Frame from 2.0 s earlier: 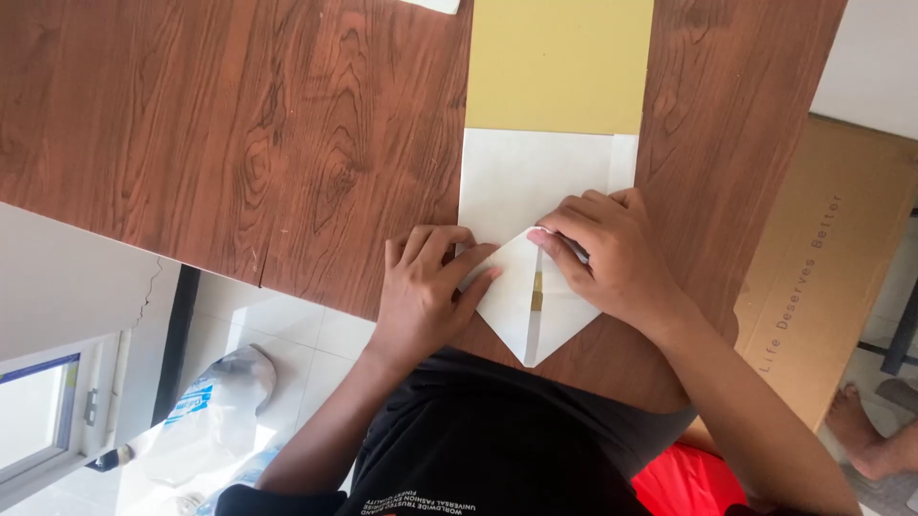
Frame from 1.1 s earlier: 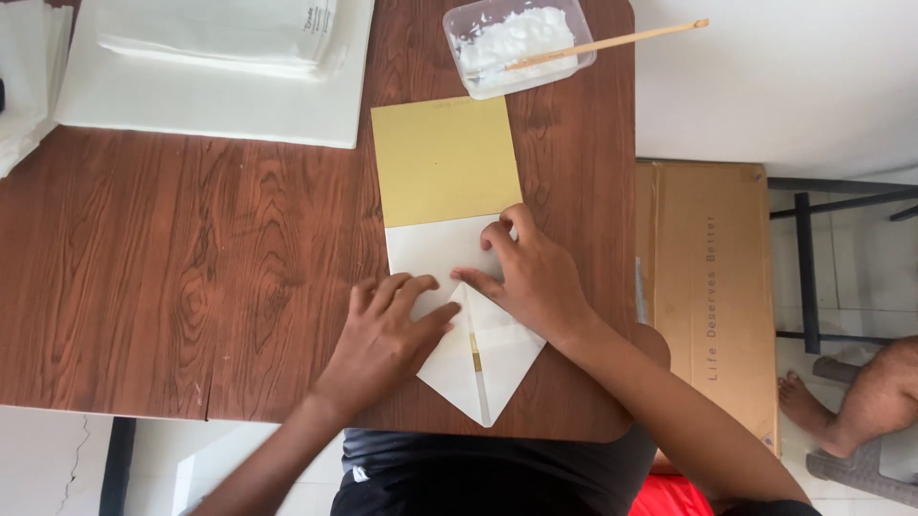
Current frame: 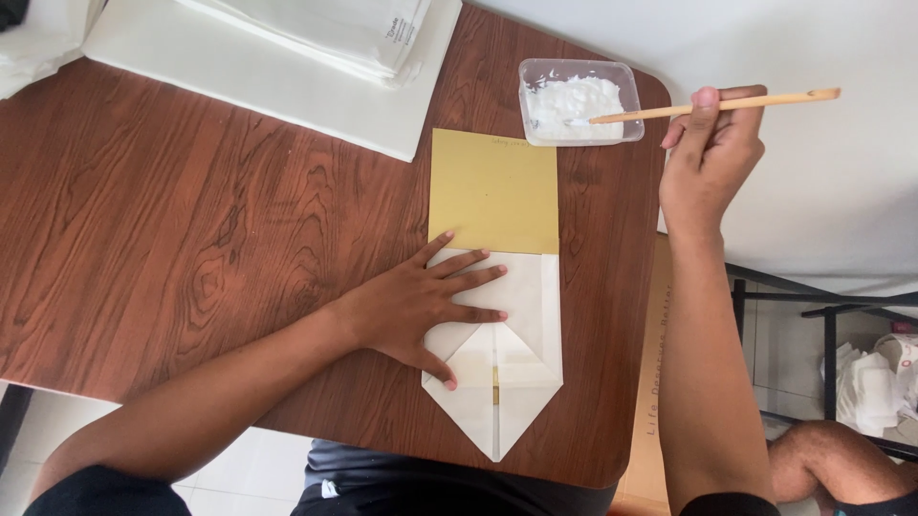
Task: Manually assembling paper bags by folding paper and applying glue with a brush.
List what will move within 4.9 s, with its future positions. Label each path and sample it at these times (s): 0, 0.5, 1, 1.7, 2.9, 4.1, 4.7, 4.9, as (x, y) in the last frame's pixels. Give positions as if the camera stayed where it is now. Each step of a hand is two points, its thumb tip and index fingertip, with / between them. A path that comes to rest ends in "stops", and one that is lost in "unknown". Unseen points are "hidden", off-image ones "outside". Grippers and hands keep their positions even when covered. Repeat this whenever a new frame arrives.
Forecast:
long wooden glue brush: (703, 107) (706, 217) (645, 409) (648, 435) (643, 445) (668, 450) (662, 444) (653, 430)
right hand: (715, 90)/(702, 105) (804, 246)/(785, 224) (695, 427)/(694, 393) (682, 455)/(660, 438) (666, 447)/(648, 449) (680, 456)/(666, 432) (672, 437)/(654, 429) (650, 424)/(634, 411)

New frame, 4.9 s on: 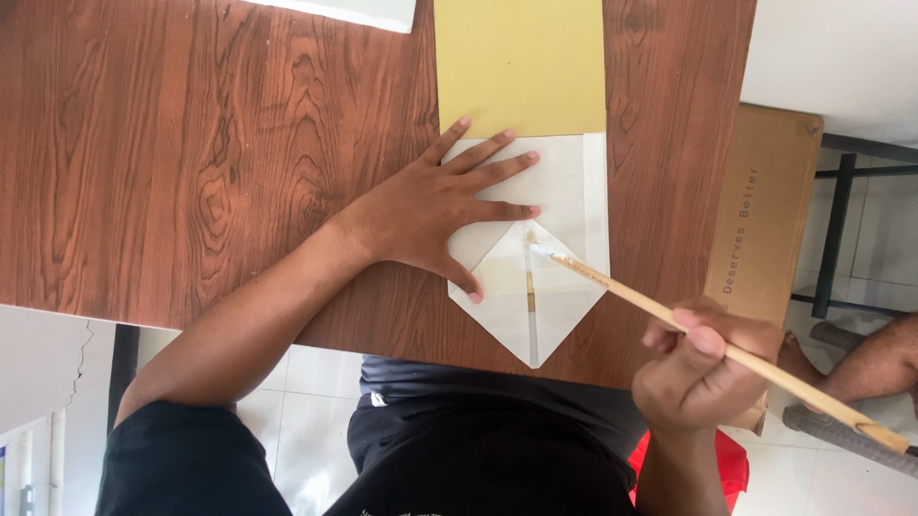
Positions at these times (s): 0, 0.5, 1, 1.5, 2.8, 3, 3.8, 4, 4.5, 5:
long wooden glue brush: (714, 341) (718, 355) (711, 341) (873, 73) outside stops
left hand: (481, 306)/(539, 213) (481, 304)/(539, 213) (478, 305)/(539, 213) (483, 307)/(527, 199) (530, 342)/(517, 284) (546, 348)/(520, 286) (543, 352)/(521, 294) (506, 337)/(510, 302) (508, 330)/(512, 293) (510, 334)/(516, 286)
right hand: (712, 332)/(693, 317) (744, 360)/(722, 343) (715, 342)/(703, 318) outside (539, 239)/(530, 216) (539, 239)/(535, 223) (543, 291)/(533, 290) (530, 298)/(530, 303) (531, 297)/(535, 304) (540, 310)/(534, 303)

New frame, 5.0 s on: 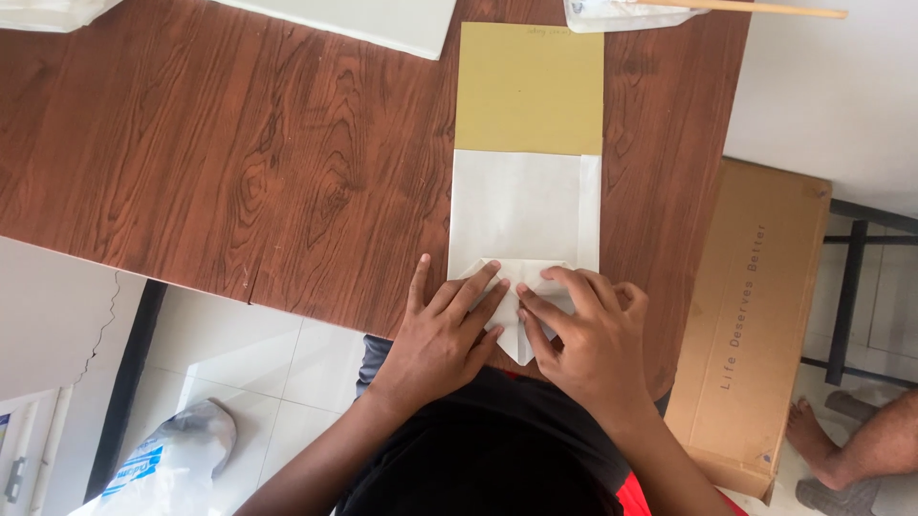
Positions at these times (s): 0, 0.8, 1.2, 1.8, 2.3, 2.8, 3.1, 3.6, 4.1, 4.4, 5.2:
long wooden glue brush: (724, 6) (724, 6) (724, 6) (724, 6) outside outside (765, 130) (639, 506) (614, 473) (617, 473) (629, 476)
left hand: (500, 327)/(509, 282) (494, 338)/(504, 283) (494, 343)/(508, 292) (496, 354)/(509, 301) (500, 327)/(508, 277) (499, 319)/(510, 276) (477, 315)/(502, 279) (483, 316)/(500, 284) (483, 306)/(503, 282) (478, 295)/(503, 279) (480, 298)/(505, 280)
right hand: (529, 305)/(524, 298) (520, 352)/(537, 280) (506, 358)/(511, 293) (788, 69)/(757, 83) outside outside (832, 217)/(815, 228) outside/(680, 504) outside/(651, 493) outside/(665, 501) outside/(652, 485)

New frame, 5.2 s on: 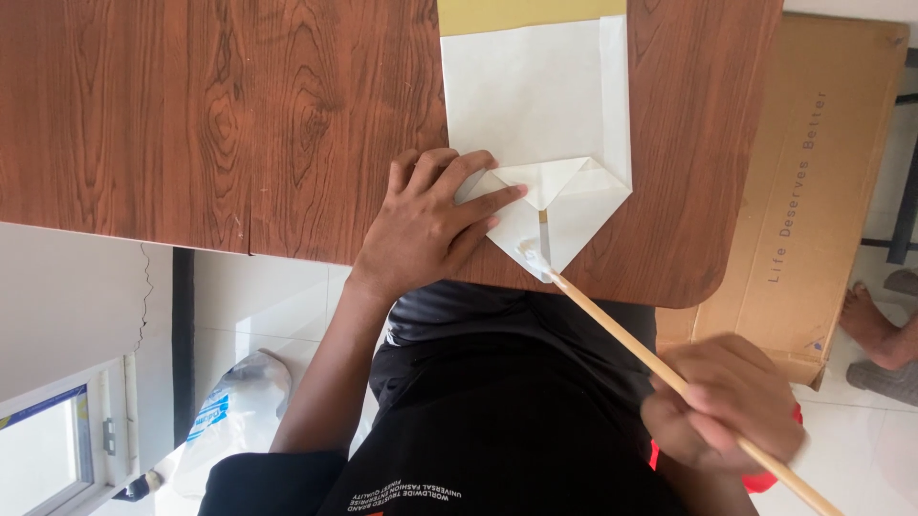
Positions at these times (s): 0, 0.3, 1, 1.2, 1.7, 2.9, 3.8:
long wooden glue brush: (683, 387) (694, 396) (720, 390) (711, 379) (716, 380) (757, 306) (722, 364)
right hand: (727, 427)/(709, 394) (736, 430)/(712, 396) (778, 436)/(742, 393) (780, 445)/(752, 402) (751, 419)/(714, 379) (850, 308)/(858, 311) (850, 388)/(776, 404)

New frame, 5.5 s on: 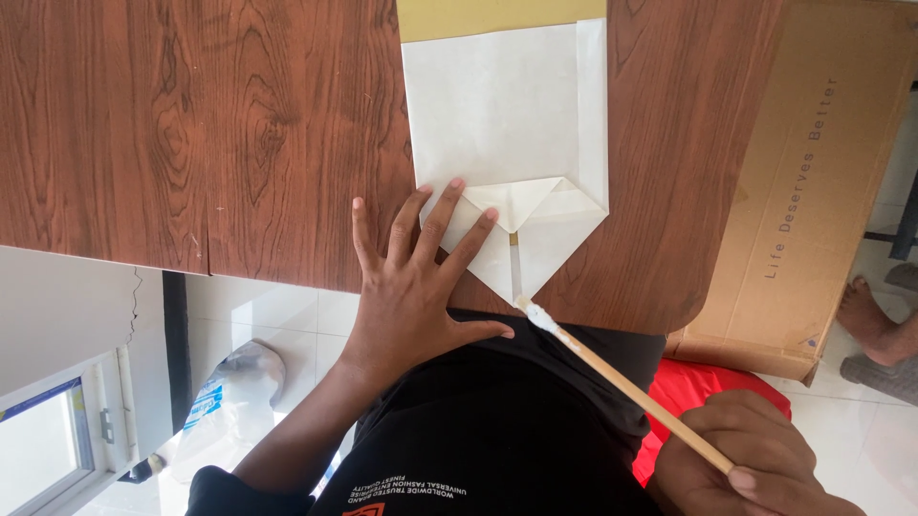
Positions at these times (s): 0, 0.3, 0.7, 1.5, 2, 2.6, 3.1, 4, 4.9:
white paper bag: (509, 156) (513, 156) (506, 165) (499, 172) (504, 155) (505, 156) (506, 165) (500, 161) (505, 169)
long wooden glue brush: (681, 431) (707, 391) (835, 266) outside hidden hidden hidden hidden hidden
left hand: (525, 335)/(495, 210) (522, 335)/(497, 211) (510, 318)/(499, 220) (495, 331)/(507, 237) (497, 321)/(505, 229) (504, 331)/(509, 226) (506, 332)/(509, 232) (490, 270)/(503, 229) (491, 256)/(506, 234)
right hand: (773, 503)/(727, 463) (802, 485)/(766, 418) outside outside unknown

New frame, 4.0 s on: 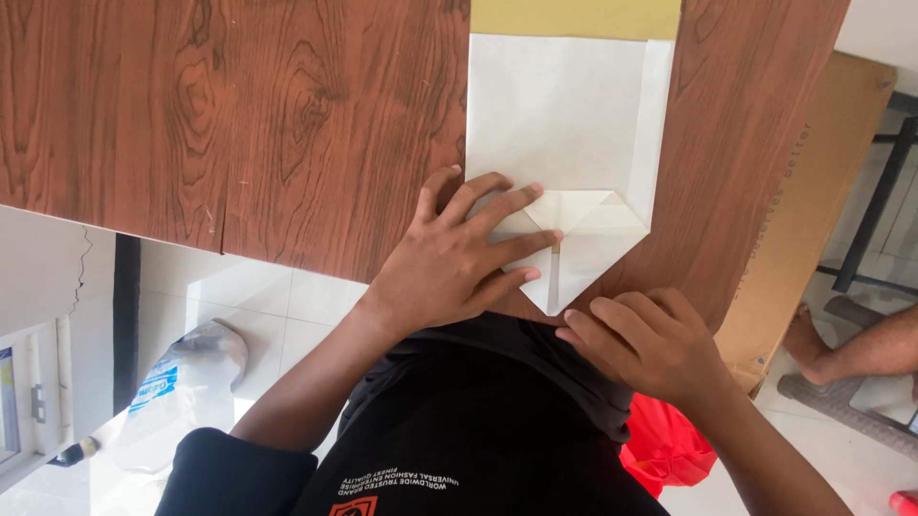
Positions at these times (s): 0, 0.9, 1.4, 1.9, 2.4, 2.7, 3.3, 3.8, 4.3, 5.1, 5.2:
left hand: (540, 275)/(554, 235) (538, 261)/(557, 241) (541, 263)/(554, 239) (537, 260)/(550, 244) (535, 252)/(548, 244) (525, 235)/(554, 234) (534, 240)/(567, 215) (556, 250)/(563, 226) (559, 234)/(552, 233) (552, 234)/(564, 210) (551, 236)/(566, 205)
right hand: (563, 325)/(576, 317) (570, 303)/(577, 319) (576, 305)/(582, 273) (579, 288)/(581, 291) (587, 257)/(593, 266) (588, 242)/(593, 255) (575, 239)/(577, 240) (575, 236)/(575, 238) (575, 233)/(575, 234) (568, 224)/(590, 210) (566, 226)/(600, 208)

